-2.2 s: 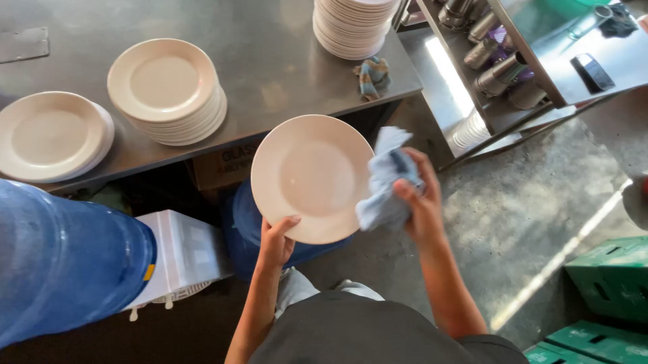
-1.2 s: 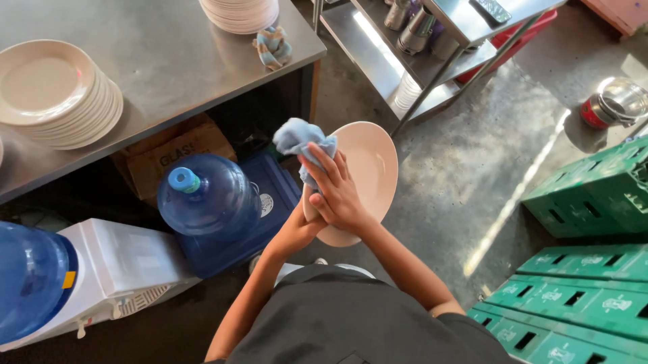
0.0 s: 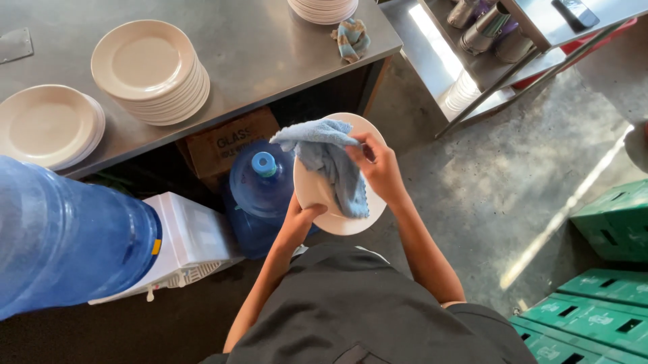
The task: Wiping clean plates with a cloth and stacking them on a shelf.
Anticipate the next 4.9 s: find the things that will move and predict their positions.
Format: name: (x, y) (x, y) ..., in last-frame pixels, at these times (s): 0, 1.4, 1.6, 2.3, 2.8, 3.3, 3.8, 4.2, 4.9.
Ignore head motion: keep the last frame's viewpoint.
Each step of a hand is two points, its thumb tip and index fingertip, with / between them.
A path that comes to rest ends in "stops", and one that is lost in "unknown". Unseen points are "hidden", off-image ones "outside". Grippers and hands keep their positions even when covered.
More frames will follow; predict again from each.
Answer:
white round plate: (340, 174) (378, 178) (390, 180) (377, 178) (365, 186) (355, 162) (380, 170) (375, 168) (379, 142)
light blue cloth: (329, 160) (399, 179) (425, 174) (397, 149) (379, 136) (386, 129) (430, 159) (420, 150) (427, 159)
left hand: (325, 212)/(316, 178) (355, 204)/(352, 182) (363, 214)/(363, 189) (358, 216)/(353, 174) (332, 219)/(343, 197) (327, 197)/(329, 171) (344, 201)/(347, 184) (349, 204)/(346, 178) (311, 152)/(323, 128)
right hand: (344, 149)/(347, 141) (361, 186)/(355, 168) (365, 180)/(374, 147) (392, 108)/(390, 122) (319, 145)/(328, 143) (377, 123)/(398, 111) (409, 158)/(420, 162) (399, 133)/(411, 136) (416, 145)/(420, 148)

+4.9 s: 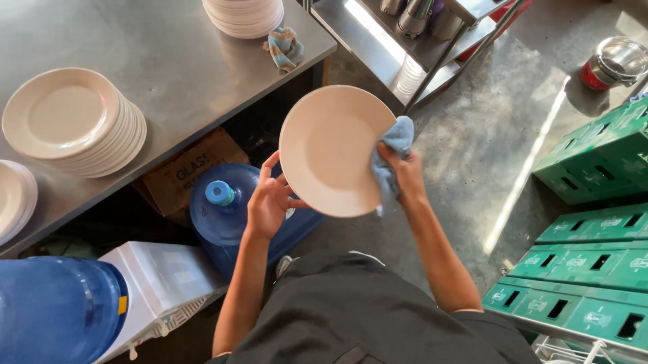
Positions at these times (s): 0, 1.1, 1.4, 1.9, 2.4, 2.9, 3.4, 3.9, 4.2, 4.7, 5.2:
white round plate: (339, 151) (336, 142) (379, 162) (406, 152) (433, 145) (411, 170) (362, 159) (363, 166) (383, 217) (440, 264) outside
light blue cloth: (391, 157) (367, 169) (413, 156) (438, 178) (481, 188) (440, 154) (360, 171) (391, 207) (421, 230) (417, 296) outside
left hand: (271, 179)/(279, 149) (318, 180)/(309, 155) (357, 200)/(352, 176) (380, 192)/(374, 166) (358, 156)/(379, 147) (361, 162)/(377, 175) (293, 145)/(326, 147) (319, 148)/(333, 152) (353, 188)/(353, 197) (390, 240)/(396, 246) outside
right hand: (377, 145)/(382, 147) (367, 189)/(369, 167) (376, 165)/(375, 142) (441, 197)/(430, 199) (486, 173)/(505, 156) (428, 159)/(437, 137) (309, 197)/(323, 180) (373, 227)/(395, 205) (408, 235)/(437, 220) (377, 318)/(416, 298) outside

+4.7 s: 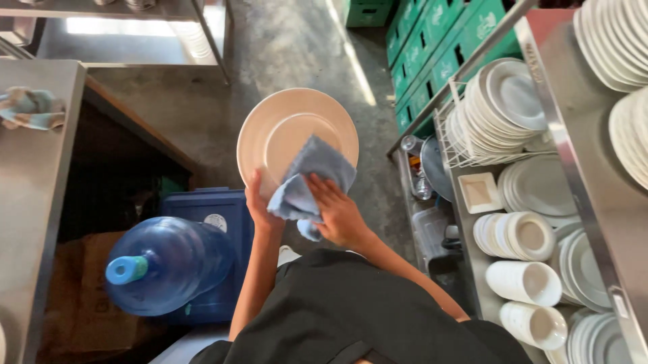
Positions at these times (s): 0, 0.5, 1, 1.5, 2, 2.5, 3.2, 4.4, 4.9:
white round plate: (298, 148) (413, 159) (544, 180) (627, 249) outside outside outside outside outside
light blue cloth: (309, 182) (428, 176) (549, 240) (572, 316) outside outside outside outside (607, 257)
left hand: (251, 173)/(263, 171) (390, 157)/(395, 162) (546, 194)/(580, 194) outside outside outside outside outside (590, 262)/(595, 238)
right hand: (309, 224)/(305, 184) (400, 203)/(415, 180) (636, 213)/(572, 193) outside outside outside outside outside outside/(628, 234)

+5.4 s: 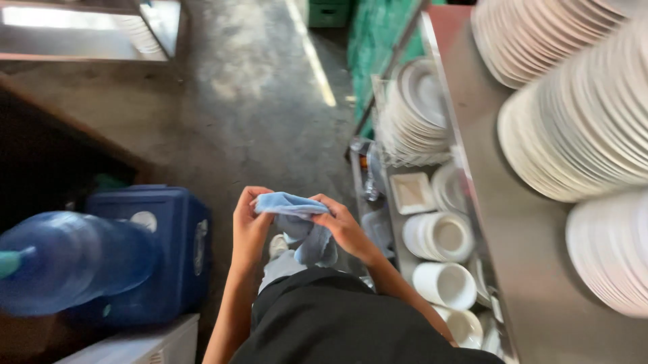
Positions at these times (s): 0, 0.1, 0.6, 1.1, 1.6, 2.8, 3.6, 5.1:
light blue cloth: (299, 217) (264, 214) (134, 157) (45, 165) outside outside outside outside
left hand: (277, 204)/(272, 195) (226, 189)/(222, 186) (126, 176)/(108, 158) (63, 173)/(50, 169) (8, 183)/outside outside outside (35, 171)/(1, 168)
right hand: (309, 217)/(300, 210) (277, 209)/(270, 204) (175, 133)/(146, 140) (74, 127)/(55, 151) (14, 156)/(7, 174) outside outside outside

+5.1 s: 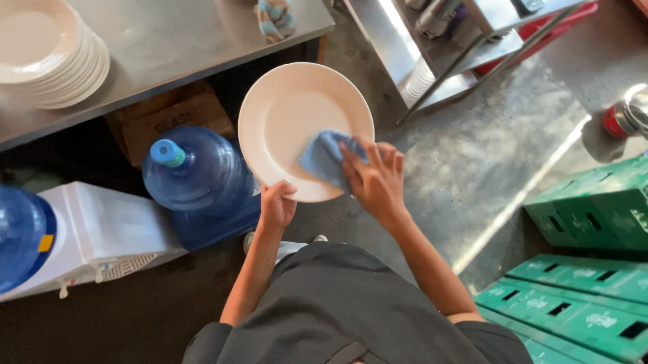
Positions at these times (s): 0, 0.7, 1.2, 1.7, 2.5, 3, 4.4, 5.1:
light blue cloth: (331, 159) (354, 177) (322, 146) (290, 124) (294, 165) (377, 202) (453, 209) (411, 266)
white round plate: (306, 131) (343, 144) (301, 154) (209, 158) (253, 194) (380, 209) (444, 198) (499, 234)
left hand: (293, 193)/(284, 158) (304, 194)/(304, 167) (290, 198)/(301, 173) (248, 212)/(262, 173) (259, 213)/(272, 201) (321, 184)/(357, 186) (374, 229)/(391, 205) (399, 257)/(447, 230)
right hand: (346, 164)/(341, 146) (332, 196)/(321, 169) (291, 160)/(288, 123) (275, 86)/(292, 116) (266, 147)/(270, 123) (367, 185)/(411, 173) (448, 204)/(468, 190) (475, 253)/(473, 247)

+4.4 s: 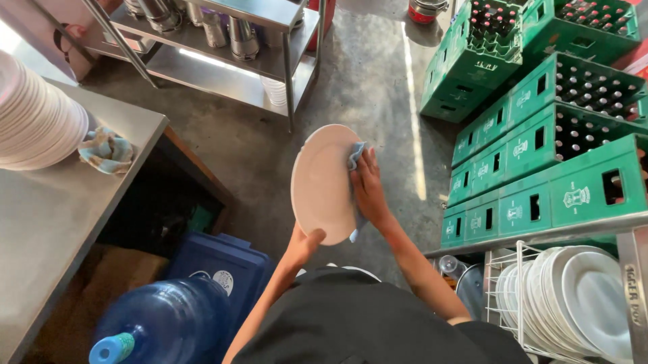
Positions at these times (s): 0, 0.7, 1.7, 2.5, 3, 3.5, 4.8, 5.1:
light blue cloth: (357, 172) (369, 239) (383, 172) (369, 188) (358, 181) (370, 187) (360, 228) (430, 259)
white round plate: (329, 184) (369, 177) (343, 187) (353, 176) (337, 162) (338, 150) (353, 178) (382, 247)
left hand: (325, 238)/(320, 208) (357, 241)/(366, 191) (301, 178)/(314, 192) (287, 183)/(323, 176) (277, 177)/(311, 186) (286, 158)/(306, 170) (310, 141)/(323, 160) (359, 199)/(358, 216)
right hand: (352, 172)/(353, 151) (395, 188)/(393, 185) (337, 170)/(329, 159) (313, 199)/(303, 187) (318, 197)/(307, 187) (327, 211)/(317, 201) (339, 230)/(343, 229) (420, 255)/(425, 258)

